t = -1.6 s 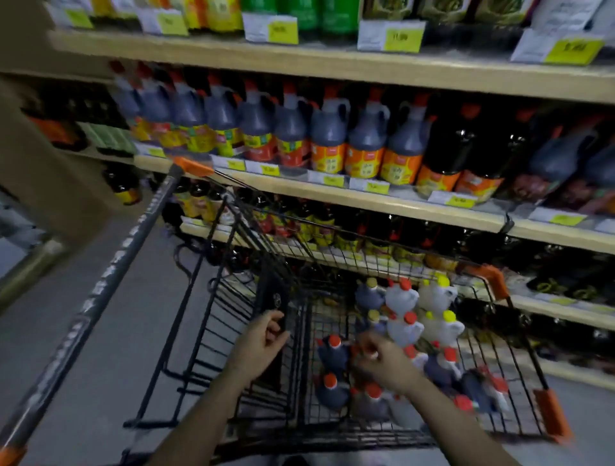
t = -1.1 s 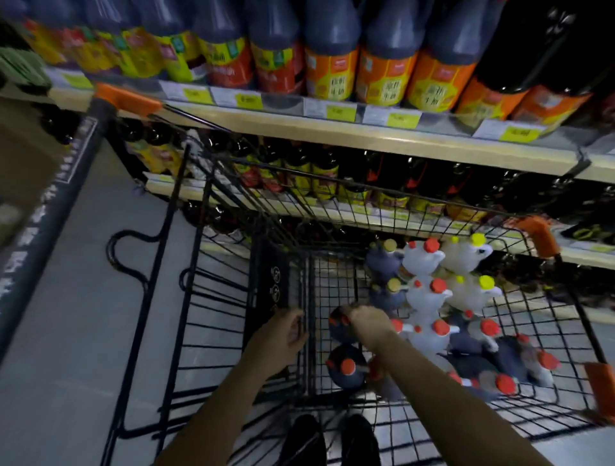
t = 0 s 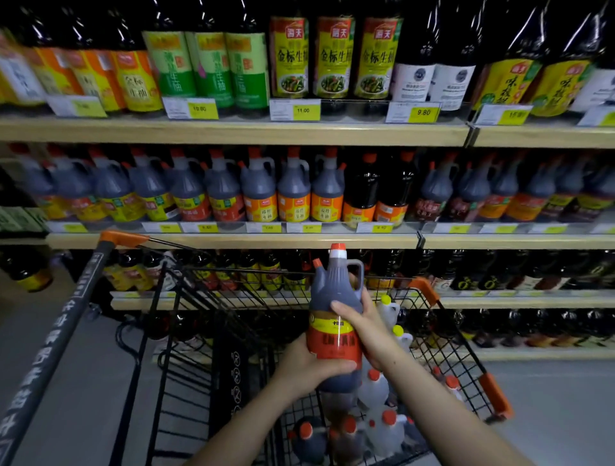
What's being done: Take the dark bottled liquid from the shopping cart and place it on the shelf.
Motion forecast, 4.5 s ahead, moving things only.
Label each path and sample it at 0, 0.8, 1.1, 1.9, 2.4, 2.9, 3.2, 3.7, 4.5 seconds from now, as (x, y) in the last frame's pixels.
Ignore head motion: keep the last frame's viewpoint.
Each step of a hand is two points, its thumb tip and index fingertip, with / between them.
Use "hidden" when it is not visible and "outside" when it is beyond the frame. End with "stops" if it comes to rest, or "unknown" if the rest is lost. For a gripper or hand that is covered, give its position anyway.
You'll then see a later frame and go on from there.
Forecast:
dark soy sauce jug with red cap and red-yellow label: (335, 325) (393, 372) (395, 385) (471, 373) outside outside outside outside outside
dark soy sauce jug with red cap and red-yellow label: (308, 440) (315, 418) (311, 412) (402, 364) outside outside outside outside outside
left hand: (353, 370)/(342, 339) (316, 420)/(316, 410) (315, 397)/(316, 393) (408, 281)/(404, 298) (581, 295)/(587, 304) outside outside outside outside
right hand: (328, 305)/(336, 281) (388, 361)/(400, 353) (391, 374)/(402, 366) (478, 364)/(453, 331) outside outside outside outside outside

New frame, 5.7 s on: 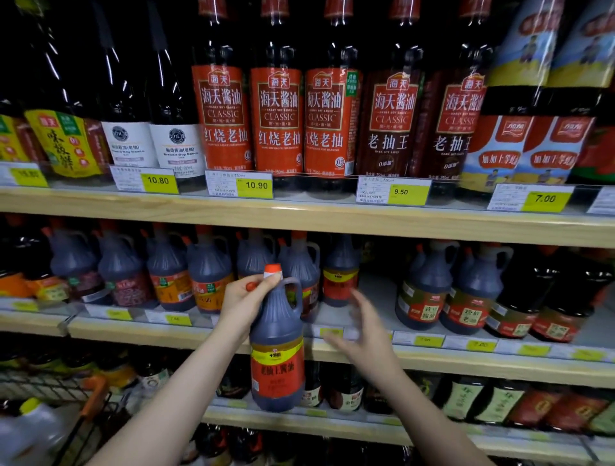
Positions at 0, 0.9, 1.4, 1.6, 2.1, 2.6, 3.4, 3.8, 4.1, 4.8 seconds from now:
dark soy sauce jug with red cap and red-yellow label: (277, 346) (344, 282) (340, 287) (357, 285) (357, 285) (357, 285) hidden hidden hidden hidden
left hand: (278, 273)/(282, 280) (285, 329)/(285, 322) (286, 331)/(284, 321) (295, 330)/(289, 315) (245, 415)/(243, 405) outside outside outside outside outside
right hand: (320, 333)/(349, 288) (326, 313)/(358, 282) (320, 317)/(365, 277) (347, 332)/(368, 301) (329, 435)/(330, 404) outside outside outside outside outside

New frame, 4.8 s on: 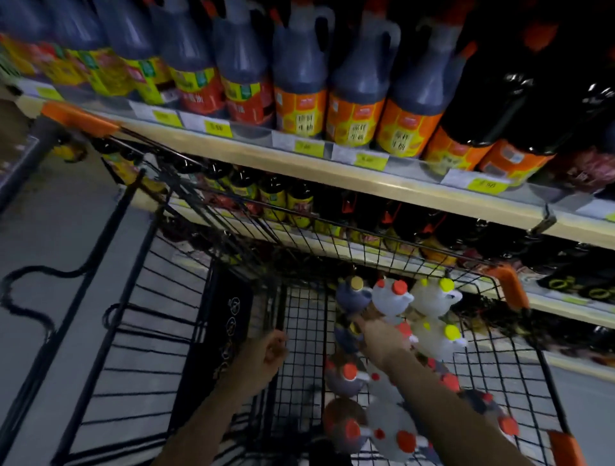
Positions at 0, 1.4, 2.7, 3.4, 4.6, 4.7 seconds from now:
dark soy sauce jug with gold cap and pale yellow label: (350, 335) (403, 320) (442, 341) (436, 341) outside outside
dark soy sauce jug with gold cap and pale yellow label: (353, 295) hidden (337, 314) (332, 311) outside outside
left hand: (285, 349)/(291, 341) (422, 402)/(414, 352) (349, 292)/(335, 282) (347, 320)/(326, 296) outside outside
right hand: (359, 334)/(351, 310) (417, 317)/(422, 291) (435, 327)/(441, 316) (433, 332)/(442, 320) outside outside

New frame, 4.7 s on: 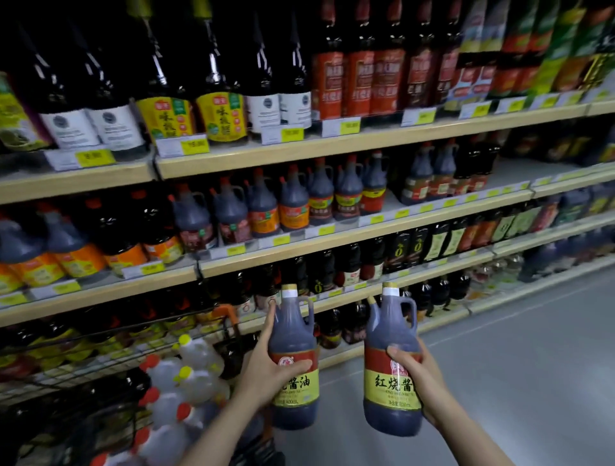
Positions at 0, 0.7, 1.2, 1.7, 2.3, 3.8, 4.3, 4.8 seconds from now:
dark soy sauce jug with gold cap and pale yellow label: (392, 365) (476, 243) (481, 200) (457, 163) (420, 172) (441, 150) hidden hidden
dark soy sauce jug with gold cap and pale yellow label: (293, 363) (429, 216) (451, 193) (457, 196) (428, 194) (492, 162) (442, 158) (438, 162)
left hand: (312, 360)/(274, 299) (415, 256)/(386, 216) (422, 224)/(391, 189) (419, 219)/(387, 188) (398, 220)/(373, 189) (455, 176)/(436, 152) (406, 188)/(397, 182) (407, 194)/(399, 185)
right hand: (381, 355)/(388, 332) (459, 251)/(466, 246) (463, 215)/(467, 182) (439, 179)/(451, 153) (411, 181)/(425, 152) (437, 205)/(443, 181) (410, 190)/(419, 166) (407, 189)/(419, 171)

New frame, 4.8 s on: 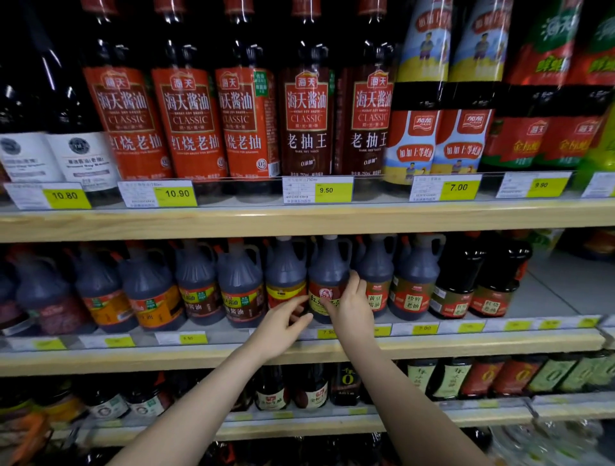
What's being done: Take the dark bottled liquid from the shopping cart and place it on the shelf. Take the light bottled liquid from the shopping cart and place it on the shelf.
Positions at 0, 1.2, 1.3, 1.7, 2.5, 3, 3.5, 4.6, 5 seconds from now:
dark soy sauce jug with gold cap and pale yellow label: (329, 281) (312, 275) stops
left hand: (310, 312)/(308, 291) outside unknown
right hand: (320, 300)/(349, 271) outside outside outside outside outside unknown

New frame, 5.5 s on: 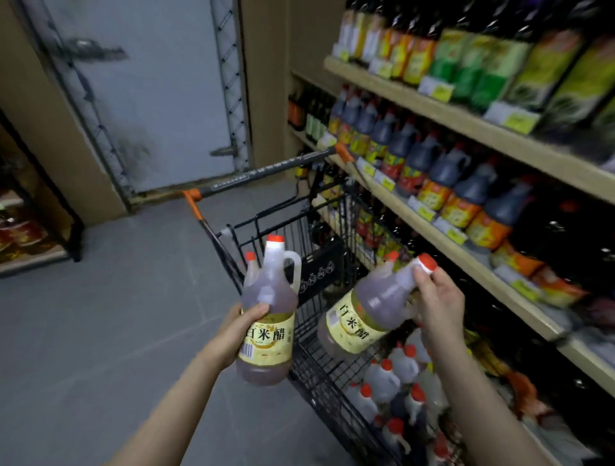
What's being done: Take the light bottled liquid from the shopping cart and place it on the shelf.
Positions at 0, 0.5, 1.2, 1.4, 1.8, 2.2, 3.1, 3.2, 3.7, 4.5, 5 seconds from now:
light rice vinegar jug with red cap: (267, 319) (376, 436) hidden hidden hidden hidden hidden hidden hidden hidden hidden
light rice vinegar jug with red cap: (370, 310) outside hidden hidden hidden hidden hidden hidden hidden hidden hidden
left hand: (278, 314)/(276, 307) (394, 450)/(390, 418) unknown
right hand: (413, 265)/(404, 269) outside unknown

